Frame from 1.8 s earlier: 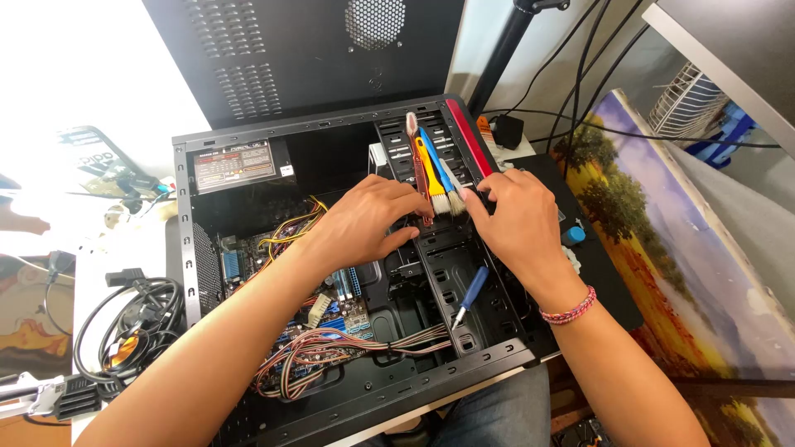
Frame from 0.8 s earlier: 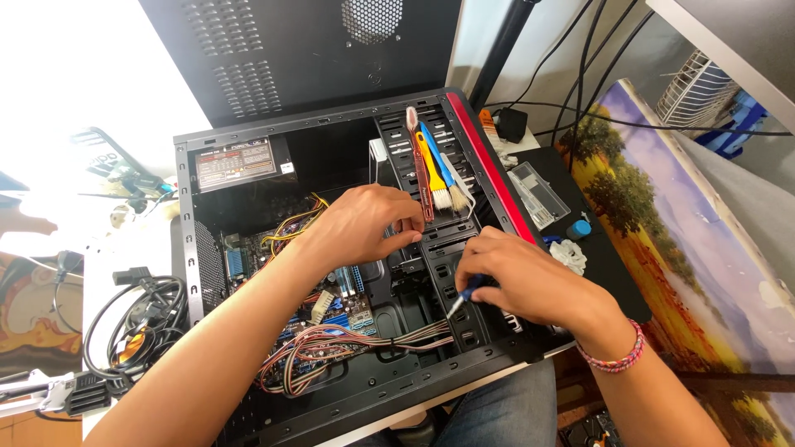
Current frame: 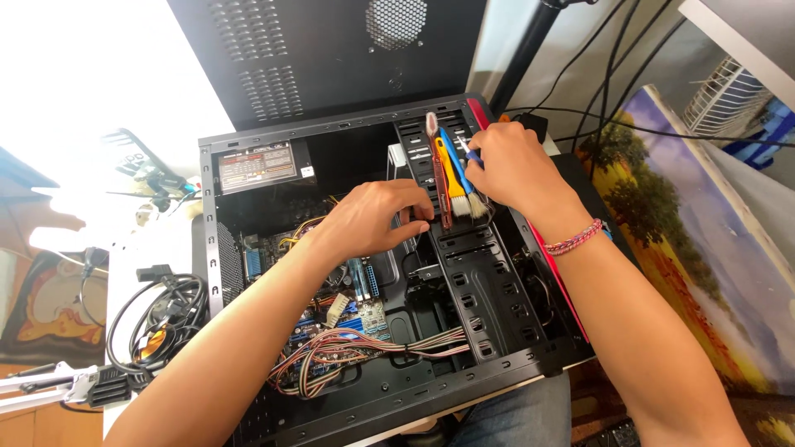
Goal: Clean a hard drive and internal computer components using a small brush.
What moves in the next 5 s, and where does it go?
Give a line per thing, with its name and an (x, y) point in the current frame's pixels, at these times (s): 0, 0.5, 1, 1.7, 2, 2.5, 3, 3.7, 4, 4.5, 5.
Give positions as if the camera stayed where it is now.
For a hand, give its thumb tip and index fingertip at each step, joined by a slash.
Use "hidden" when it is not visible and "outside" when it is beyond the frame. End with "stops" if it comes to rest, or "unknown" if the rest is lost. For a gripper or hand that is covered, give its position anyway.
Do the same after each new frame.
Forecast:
hard drive with green circuit board: hidden hidden (435, 279) (419, 276) (417, 275) (404, 279) (385, 277) (377, 285) (367, 276) (381, 274) (414, 279)
left hand: (425, 232)/(423, 218) (426, 228)/(423, 217) (404, 216)/(406, 210) (410, 289)/(406, 272) (405, 290)/(402, 275) (391, 302)/(383, 277) (382, 294)/(377, 273) (378, 254)/(365, 251) (356, 234)/(353, 236) (361, 229)/(358, 236) (406, 309)/(403, 224)
right hand: (475, 162)/(477, 151) (470, 170)/(470, 154) (442, 286)/(441, 264) (428, 287)/(426, 266) (428, 289)/(424, 263) (417, 291)/(422, 272) (397, 289)/(400, 270) (383, 269)/(386, 249) (398, 327)/(365, 230) (409, 308)/(372, 219) (450, 317)/(416, 227)

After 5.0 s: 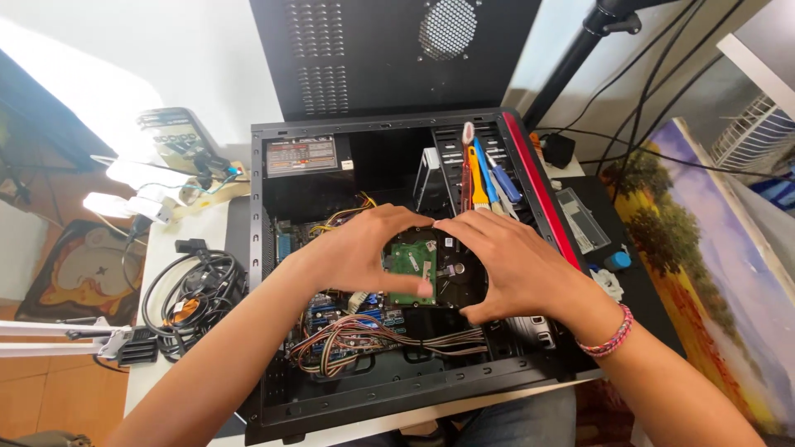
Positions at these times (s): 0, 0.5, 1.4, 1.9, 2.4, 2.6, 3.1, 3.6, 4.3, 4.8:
hard drive with green circuit board: (436, 269) (481, 294) (496, 288) (499, 283) (499, 283) (499, 283) (499, 283) (499, 283) (507, 300) (504, 292)
small yellow brush: (478, 185) (478, 185) (478, 185) (478, 185) (478, 185) (480, 185) (510, 182) (516, 202) (534, 247) (542, 236)
left hand: (425, 297)/(428, 219) (452, 335)/(462, 240) (463, 341)/(474, 240) (461, 261)/(461, 218) (455, 210)/(455, 198) (456, 214)/(458, 199) (477, 215)/(487, 166) (489, 249)/(481, 238) (479, 311)/(476, 241) (483, 326)/(462, 237)
right hand: (464, 311)/(441, 222) (514, 340)/(482, 246) (530, 326)/(482, 239) (509, 234)/(510, 207) (495, 228)/(493, 205) (492, 212)/(496, 199) (536, 165)/(541, 154) (501, 220)/(508, 207) (555, 268)/(556, 256) (565, 256)/(554, 241)

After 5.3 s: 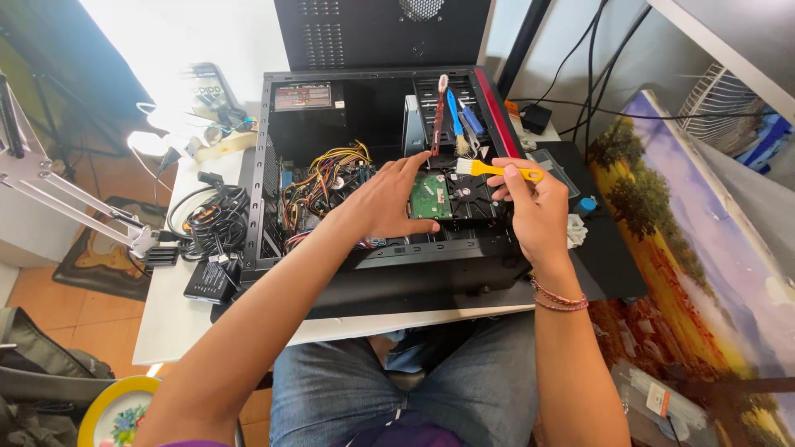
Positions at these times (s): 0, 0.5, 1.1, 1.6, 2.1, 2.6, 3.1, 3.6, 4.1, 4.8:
hard drive with green circuit board: (451, 196) (452, 196) (444, 198) (446, 201) (445, 203) (445, 205) stops
small yellow brush: (497, 170) (490, 172) (498, 170) (508, 173) (499, 180) (494, 184) (501, 183) (496, 187) stops
left hand: (436, 233)/(426, 150) (427, 231)/(429, 135) (417, 234)/(422, 157) (417, 235)/(426, 157) (416, 235)/(428, 157) (417, 237)/(429, 156) stops
right hand: (508, 168)/(495, 162) (500, 173)/(488, 166) (511, 168)/(498, 160) (524, 177)/(510, 166) (511, 184)/(500, 172) (507, 186)/(495, 175) (515, 185)/(502, 175) (507, 191)/(496, 179) stops

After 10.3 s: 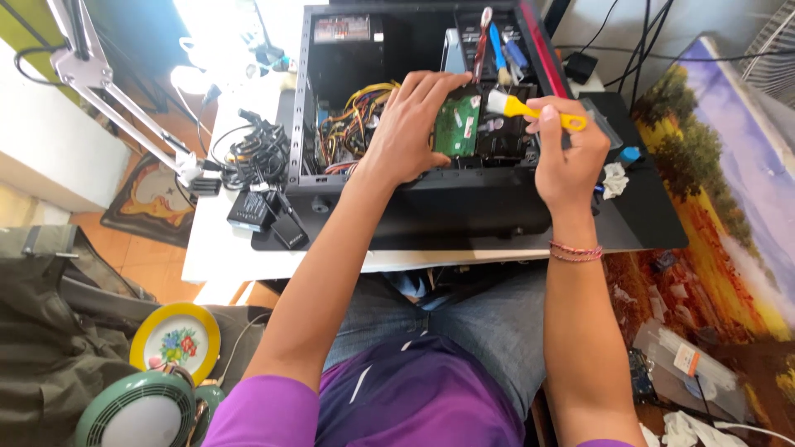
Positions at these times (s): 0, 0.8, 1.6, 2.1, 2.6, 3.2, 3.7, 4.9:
small yellow brush: (534, 113) (531, 108) (538, 106) (530, 115) (525, 123) (526, 121) (530, 119) (517, 137)
right hand: (547, 106)/(533, 104) (542, 105)/(531, 100) (550, 103)/(541, 91) (542, 106)/(530, 102) (539, 111)/(522, 108) (539, 108)/(524, 100) (545, 104)/(534, 87) (530, 120)/(512, 117)

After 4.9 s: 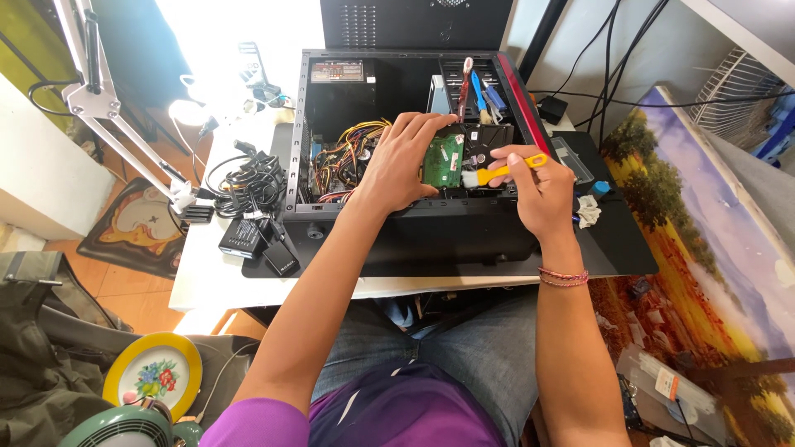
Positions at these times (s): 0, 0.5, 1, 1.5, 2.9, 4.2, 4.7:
hard drive with green circuit board: (463, 160) (464, 162) (462, 162) (462, 163) (461, 162) (467, 184) (466, 177)
small yellow brush: (502, 170) (501, 174) (507, 169) (514, 166) (522, 151) (503, 159) (512, 165)
left hand: (437, 199)/(452, 117) (436, 198)/(453, 117) (436, 200)/(452, 119) (435, 201)/(452, 119) (434, 197)/(451, 117) (430, 206)/(451, 148) (429, 211)/(464, 138)
right hand: (513, 155)/(497, 153) (508, 159)/(493, 156) (519, 154)/(504, 151) (525, 150)/(512, 148) (531, 142)/(516, 137) (508, 149)/(502, 163) (515, 154)/(510, 172)

